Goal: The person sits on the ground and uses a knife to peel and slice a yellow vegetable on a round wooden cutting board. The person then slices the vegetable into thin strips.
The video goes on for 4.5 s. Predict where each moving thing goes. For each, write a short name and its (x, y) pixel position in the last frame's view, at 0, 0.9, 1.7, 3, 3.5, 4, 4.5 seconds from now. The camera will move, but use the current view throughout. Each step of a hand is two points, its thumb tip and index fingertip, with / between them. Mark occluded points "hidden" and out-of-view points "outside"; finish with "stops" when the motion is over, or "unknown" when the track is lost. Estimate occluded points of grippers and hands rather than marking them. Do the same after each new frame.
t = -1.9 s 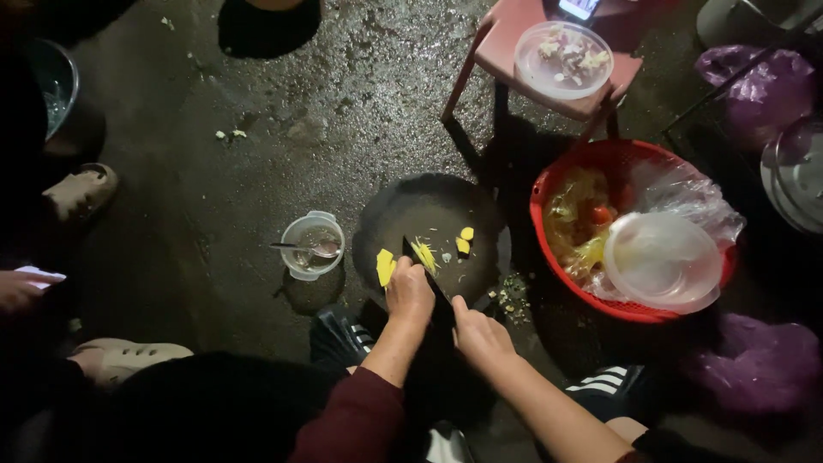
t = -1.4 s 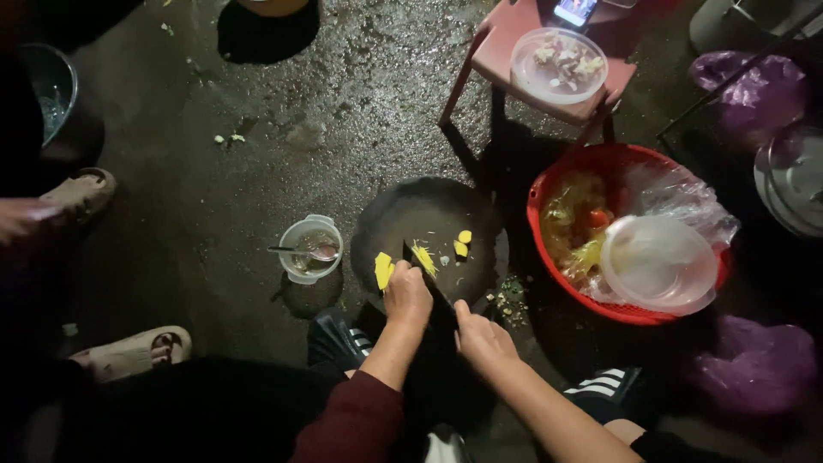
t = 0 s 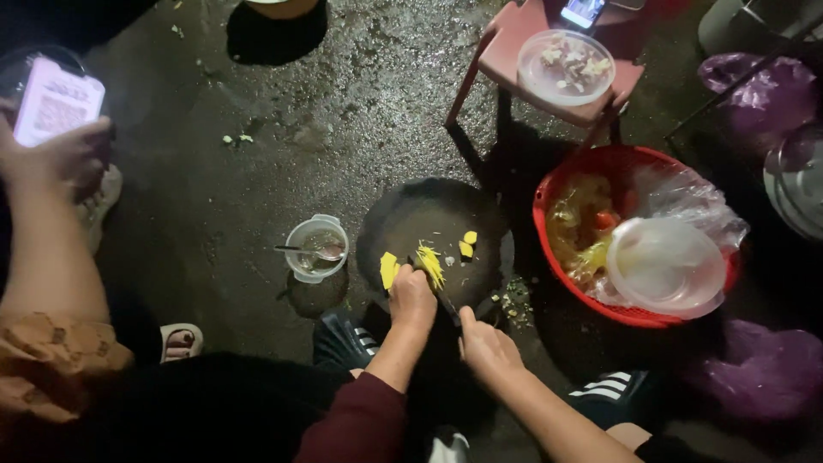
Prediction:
dark-bladed kitchen knife: (437, 291) (440, 297) (427, 279) (424, 278) (421, 277) (424, 282) (424, 284)
right hand: (464, 340)/(469, 330) (468, 320)/(470, 366) (455, 329)/(458, 319) (456, 330)/(461, 303) (453, 331)/(457, 310) (447, 307)/(464, 327) (453, 337)/(455, 325)

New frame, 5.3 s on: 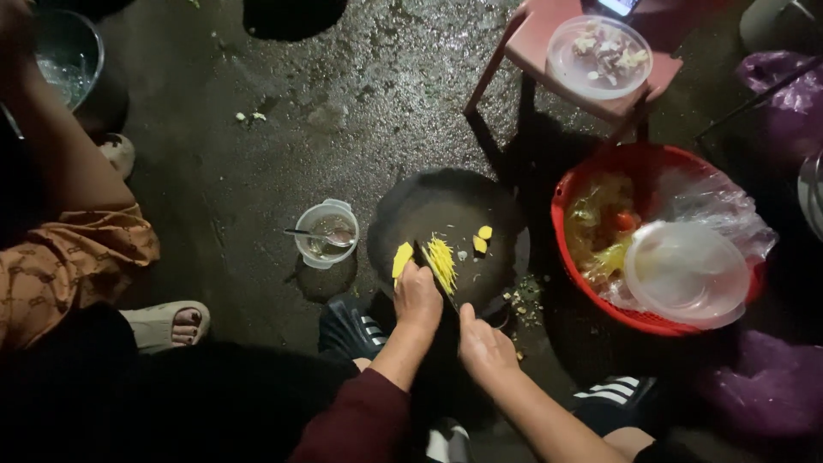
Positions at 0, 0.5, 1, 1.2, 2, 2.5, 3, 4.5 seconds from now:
dark-bladed kitchen knife: (436, 279) (444, 292) (443, 294) (435, 274) (444, 282) (445, 297) (445, 296) (436, 278)
right hand: (474, 337)/(469, 330) (472, 345)/(472, 333) (470, 336)/(472, 337) (463, 333)/(464, 326) (472, 344)/(477, 336) (475, 359)/(475, 346) (473, 341)/(476, 345) (464, 337)/(470, 307)

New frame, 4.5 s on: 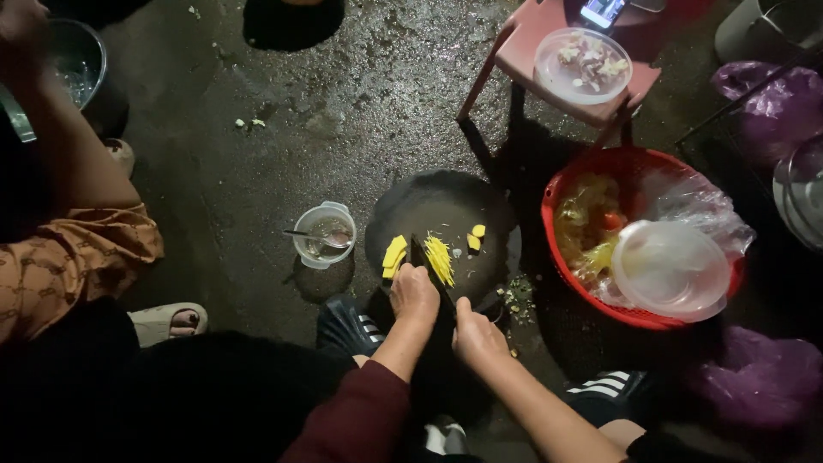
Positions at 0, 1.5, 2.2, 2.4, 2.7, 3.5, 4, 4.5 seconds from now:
right hand: (460, 330)/(466, 302) (456, 334)/(465, 316) (466, 336)/(468, 320) (457, 332)/(465, 317) (473, 331)/(475, 314) (463, 344)/(467, 329) (468, 345)/(473, 339) (476, 340)/(482, 336)

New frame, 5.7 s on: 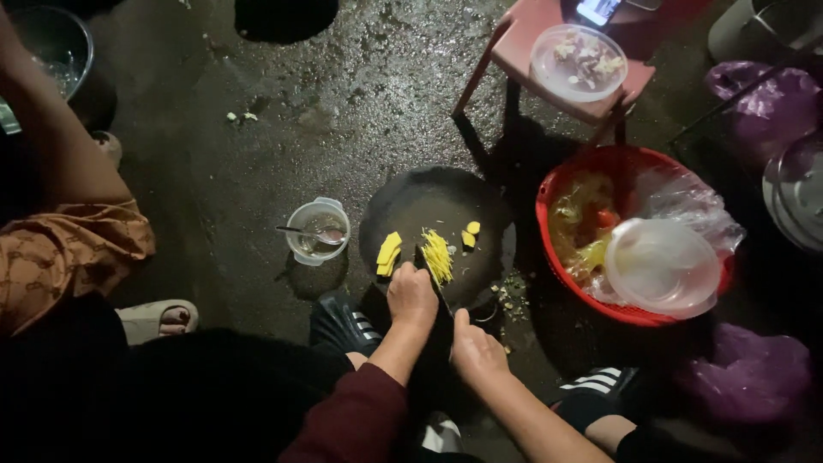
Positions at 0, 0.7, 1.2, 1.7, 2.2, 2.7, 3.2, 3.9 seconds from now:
dark-bladed kitchen knife: (433, 282) (432, 283) (445, 270) (447, 276) (458, 280) (445, 289) (445, 294) (444, 303)
left hand: (419, 286)/(421, 287) (418, 286)/(422, 285) (425, 273)/(429, 261) (410, 281)/(408, 281) (434, 280)/(424, 276) (413, 278)/(419, 276) (413, 286)/(419, 278) (428, 309)/(426, 304)
right hand: (462, 343)/(464, 333) (460, 340)/(462, 329) (464, 329)/(470, 318) (470, 336)/(473, 320) (484, 344)/(490, 336) (475, 348)/(481, 348) (471, 356)/(480, 350) (471, 363)/(477, 357)

